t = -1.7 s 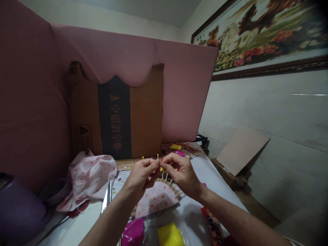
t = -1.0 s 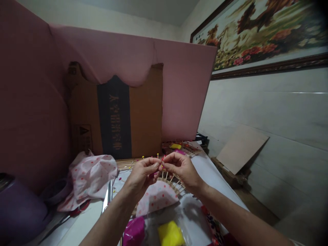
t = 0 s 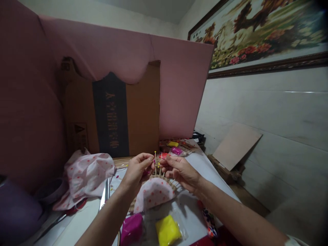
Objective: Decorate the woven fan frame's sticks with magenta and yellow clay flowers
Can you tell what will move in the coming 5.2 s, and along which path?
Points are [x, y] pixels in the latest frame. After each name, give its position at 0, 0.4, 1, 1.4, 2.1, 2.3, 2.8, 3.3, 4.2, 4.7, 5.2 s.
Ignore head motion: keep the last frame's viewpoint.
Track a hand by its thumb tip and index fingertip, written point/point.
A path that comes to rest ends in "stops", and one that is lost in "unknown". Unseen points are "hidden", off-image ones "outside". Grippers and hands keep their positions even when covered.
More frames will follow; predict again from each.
tiny magenta clay petal: [165, 160] [163, 162] [167, 163] [165, 164] [164, 163] [165, 163] [162, 161] [157, 160] [150, 167] stops
left hand: [156, 157]/[153, 160] [157, 158]/[154, 160] [159, 158]/[155, 160] [170, 168]/[169, 169] [164, 164]/[164, 165] [165, 165]/[165, 165] [163, 159]/[158, 168] [154, 152]/[150, 162] [138, 158]/[140, 156] [137, 160]/[136, 158] [138, 160]/[136, 158]
right hand: [165, 157]/[162, 163] [164, 166]/[163, 162] [168, 164]/[167, 164] [165, 164]/[165, 163] [169, 164]/[170, 157] [169, 164]/[170, 158] [162, 163]/[162, 165] [161, 162]/[157, 161] [151, 170]/[151, 172] [149, 169]/[150, 170] [148, 168]/[149, 169]

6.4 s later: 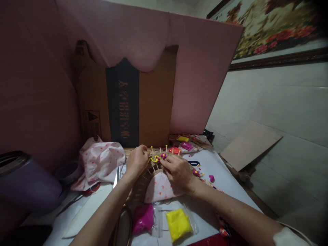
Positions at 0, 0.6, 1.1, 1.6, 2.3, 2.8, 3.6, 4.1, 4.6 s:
small magenta clay lump: hidden hidden hidden hidden [138, 142] [168, 152] [177, 156] stops
left hand: [148, 151]/[147, 150] [148, 151]/[147, 150] [148, 151]/[147, 150] [149, 152]/[148, 150] [138, 140]/[137, 135] [172, 147]/[171, 152] [179, 157]/[176, 162] [181, 156]/[175, 164] [181, 155]/[177, 161]
right hand: [163, 166]/[159, 162] [162, 169]/[159, 164] [163, 167]/[158, 163] [164, 166]/[158, 161] [165, 163]/[161, 161] [167, 158]/[167, 154] [180, 161]/[178, 155] [179, 162]/[179, 161] [179, 160]/[180, 160]

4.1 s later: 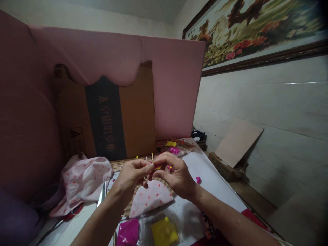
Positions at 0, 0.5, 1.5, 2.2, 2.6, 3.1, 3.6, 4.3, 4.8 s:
small magenta clay lump: [154, 167] [155, 166] [154, 166] [151, 163] [151, 162] [154, 162] [139, 159] [149, 165] [152, 166]
left hand: [157, 165]/[153, 173] [157, 164]/[155, 170] [157, 164]/[155, 173] [151, 163]/[148, 159] [150, 160]/[152, 159] [153, 164]/[154, 161] [145, 161]/[140, 158] [150, 163]/[148, 167] [153, 166]/[151, 172]
right hand: [156, 170]/[156, 170] [156, 169]/[156, 168] [157, 169]/[155, 170] [157, 161]/[157, 158] [158, 160]/[159, 162] [161, 161]/[157, 161] [158, 162]/[164, 168] [155, 169]/[154, 170] [156, 170]/[153, 170]

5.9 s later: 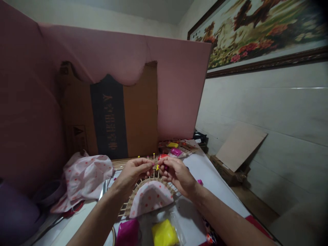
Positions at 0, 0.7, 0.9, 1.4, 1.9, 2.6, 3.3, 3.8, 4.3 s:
left hand: [155, 164]/[155, 167] [154, 163]/[154, 166] [154, 163]/[154, 166] [154, 163]/[153, 166] [153, 162]/[153, 165] [153, 162]/[153, 165] [154, 165]/[153, 164] [152, 163]/[150, 162] [143, 162]/[140, 160]
right hand: [164, 164]/[161, 164] [164, 164]/[161, 163] [163, 166]/[161, 162] [163, 158]/[161, 160] [162, 160]/[160, 162] [166, 157]/[168, 162] [159, 167]/[152, 163] [159, 169]/[152, 158] [166, 160]/[161, 160]

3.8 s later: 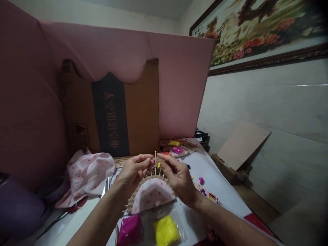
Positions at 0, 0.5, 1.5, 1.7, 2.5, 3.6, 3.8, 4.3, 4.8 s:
left hand: [153, 161]/[151, 159] [144, 160]/[141, 158] [146, 164]/[145, 162] [145, 164]/[145, 164] [144, 165]/[147, 167] [144, 162]/[138, 152] stops
right hand: [161, 166]/[154, 156] [167, 158]/[162, 158] stops

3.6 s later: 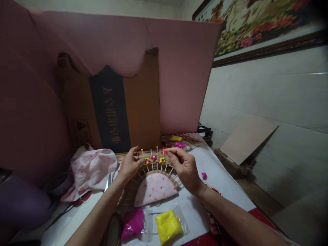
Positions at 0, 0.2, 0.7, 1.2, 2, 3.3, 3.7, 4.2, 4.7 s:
small magenta clay lump: [166, 152] [166, 151] [165, 152] [166, 152] [166, 152] [157, 160] stops
left hand: [146, 158]/[139, 148] [146, 158]/[140, 148] [146, 157]/[141, 149] [146, 158]/[141, 149] [146, 158]/[142, 150] [162, 162]/[160, 165] [161, 159]/[159, 164] [161, 162]/[160, 165] [164, 161]/[160, 165]
right hand: [169, 154]/[164, 154] [168, 153]/[164, 154] [168, 153]/[164, 154] [169, 154]/[164, 154] [169, 153]/[164, 154] [160, 165]/[157, 163] stops

